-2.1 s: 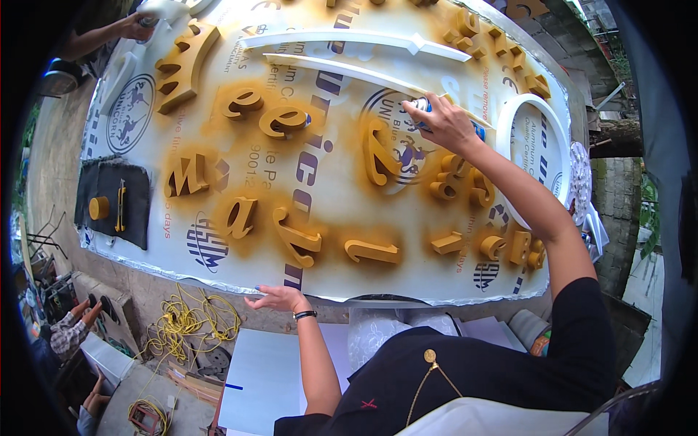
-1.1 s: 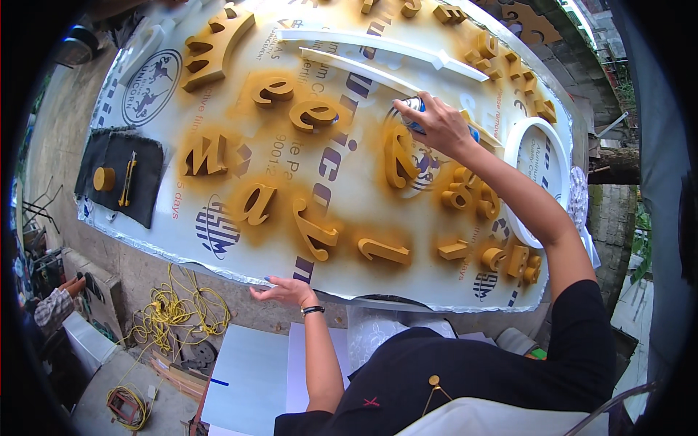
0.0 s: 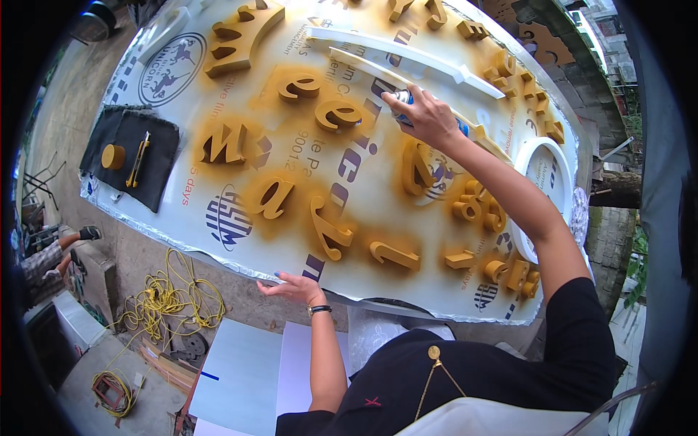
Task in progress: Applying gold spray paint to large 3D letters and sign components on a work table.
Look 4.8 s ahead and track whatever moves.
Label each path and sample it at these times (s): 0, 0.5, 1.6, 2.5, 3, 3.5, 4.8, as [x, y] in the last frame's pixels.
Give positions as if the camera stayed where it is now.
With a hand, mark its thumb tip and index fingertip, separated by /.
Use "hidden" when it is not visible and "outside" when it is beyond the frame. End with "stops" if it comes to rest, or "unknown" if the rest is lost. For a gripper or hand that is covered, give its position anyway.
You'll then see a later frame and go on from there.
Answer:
blue spray paint can: [432, 114] [425, 117] [402, 102] [392, 95] [436, 115] [440, 122] [468, 139]
right hand: [403, 118]/[384, 96] [400, 123]/[378, 98] [370, 105]/[352, 84] [361, 99]/[339, 79] [407, 118]/[387, 96] [412, 122]/[392, 106] [440, 138]/[428, 117]

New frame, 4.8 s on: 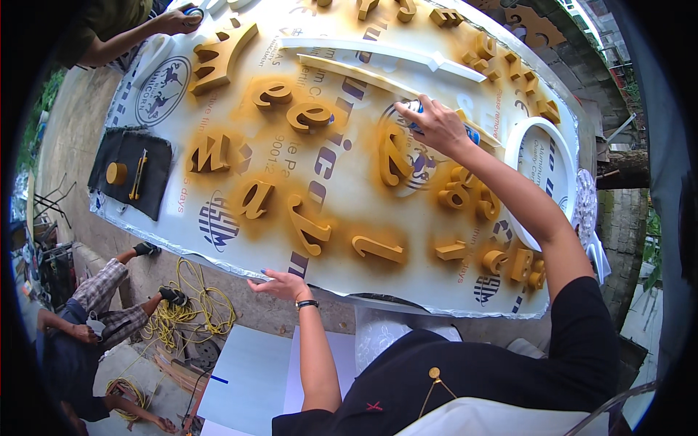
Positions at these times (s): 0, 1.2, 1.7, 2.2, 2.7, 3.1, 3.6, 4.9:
blue spray paint can: [443, 123] [451, 130] [475, 150] [461, 141] [500, 180] [505, 291] [494, 313] [395, 142]
left hand: [264, 269]/[250, 278] [263, 268]/[247, 278] [263, 268]/[247, 278] [262, 267]/[248, 277] [260, 266]/[246, 276] [257, 256]/[245, 267] [210, 280]/[206, 293] [173, 275]/[175, 281]
right hand: [415, 126]/[397, 106] [424, 130]/[406, 111] [449, 153]/[436, 129] [440, 139]/[424, 119] [494, 172]/[501, 146] [548, 273]/[539, 253] [531, 302]/[525, 279] [422, 125]/[443, 144]

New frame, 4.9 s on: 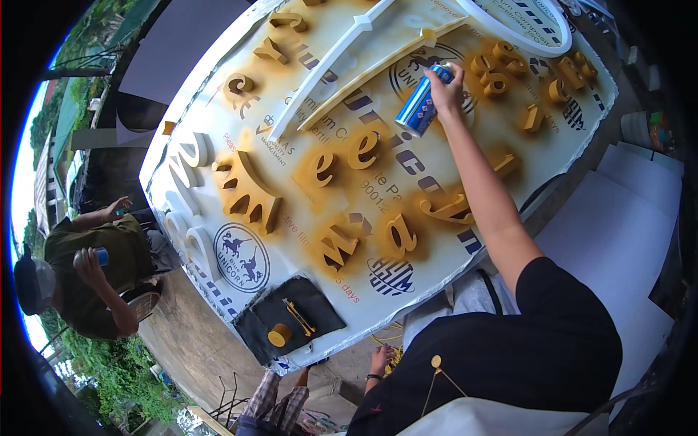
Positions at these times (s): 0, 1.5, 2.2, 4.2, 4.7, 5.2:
blue spray paint can: [424, 100] [419, 106] [398, 120] [594, 165] [632, 153] [615, 123]
left hand: [386, 344]/[390, 346] [388, 341]/[391, 342] [389, 342]/[392, 344] [403, 299]/[406, 303] [465, 267]/[458, 269] [455, 282]/[453, 287]
right hand: [424, 71]/[447, 65] [420, 76]/[446, 66] [395, 90]/[420, 75] [614, 160]/[597, 145] [652, 144]/[637, 129] [639, 105]/[624, 86]

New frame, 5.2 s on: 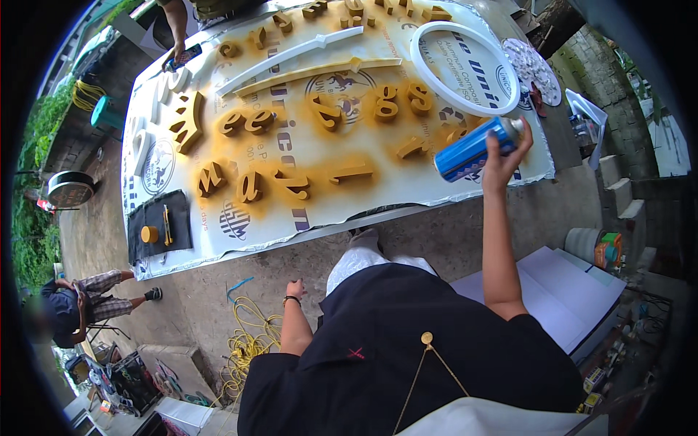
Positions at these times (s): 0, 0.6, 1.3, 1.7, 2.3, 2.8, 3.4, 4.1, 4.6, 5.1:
blue spray paint can: [477, 150] [417, 74] [408, 70] [397, 67] [393, 72] [387, 72] [378, 71] [360, 70] [368, 64] [448, 106]
left hand: [304, 277]/[303, 283] [321, 285]/[321, 285] [384, 292]/[384, 293] [394, 305]/[394, 308] [385, 294]/[386, 297] [368, 303]/[369, 305] [332, 307]/[334, 309] [332, 309]/[334, 310] [329, 308]/[330, 310] [308, 284]/[308, 287]
right hand: [511, 132]/[508, 122] [402, 87]/[382, 76] [394, 80]/[376, 74] [387, 80]/[365, 75] [382, 82]/[360, 76] [375, 84]/[352, 77] [366, 82]/[344, 74] [348, 83]/[325, 76] [364, 49]/[376, 30] [465, 85]/[472, 74]

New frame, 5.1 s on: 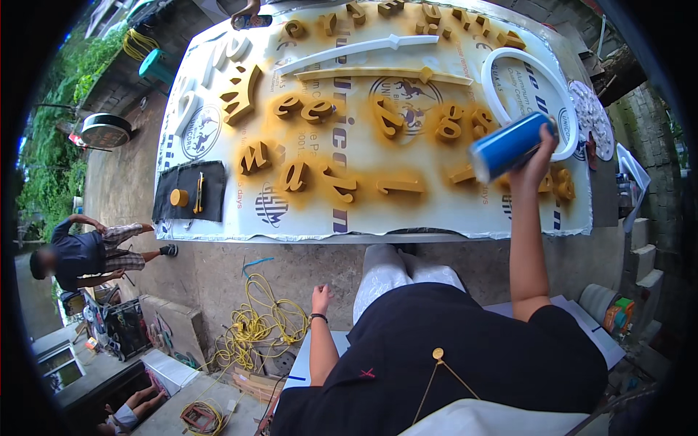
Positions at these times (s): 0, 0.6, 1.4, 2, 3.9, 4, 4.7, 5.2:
blue spray paint can: [513, 147] [491, 177] [324, 118] [326, 115] [325, 114] [326, 113] [352, 107] [361, 105]
left hand: [327, 284]/[325, 286] [313, 291]/[311, 293] [213, 249]/[223, 261] stops
right hand: [535, 132]/[541, 119] [505, 158]/[495, 137] [318, 111]/[319, 86] [317, 106]/[320, 82] [317, 104]/[326, 80] [317, 104]/[326, 80] [347, 93]/[360, 73] [356, 89]/[372, 72]

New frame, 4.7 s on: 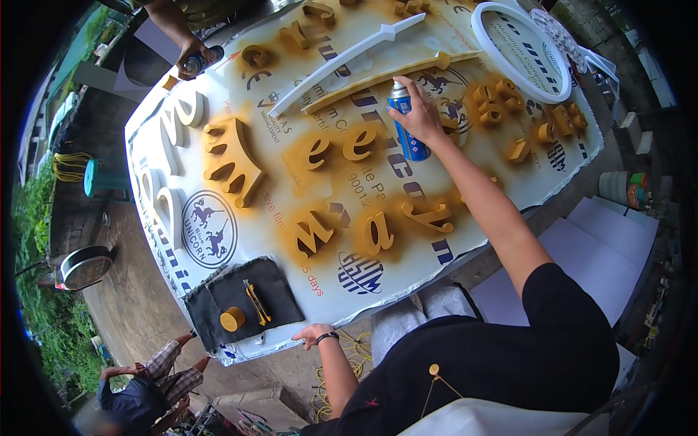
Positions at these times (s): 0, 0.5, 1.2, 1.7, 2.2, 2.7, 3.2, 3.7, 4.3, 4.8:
blue spray paint can: [408, 122] [413, 116] [381, 131] [369, 128] [352, 137] [342, 146] [348, 156] [448, 155] [402, 113] [432, 103]
left hand: [292, 338]/[307, 344] [293, 337]/[309, 344] [294, 338]/[308, 342] [296, 337]/[311, 341] [298, 336]/[312, 341] [298, 336]/[312, 340] [297, 336]/[311, 341] [296, 332]/[310, 337] [312, 337]/[322, 338] [315, 329]/[321, 337]
right hand: [393, 107]/[401, 79] [399, 99]/[410, 73] [361, 115]/[366, 85] [351, 111]/[359, 82] [334, 124]/[338, 94] [320, 134]/[323, 102] [335, 133]/[347, 96] [448, 124]/[459, 96] [381, 99]/[385, 70] [414, 85]/[421, 60]

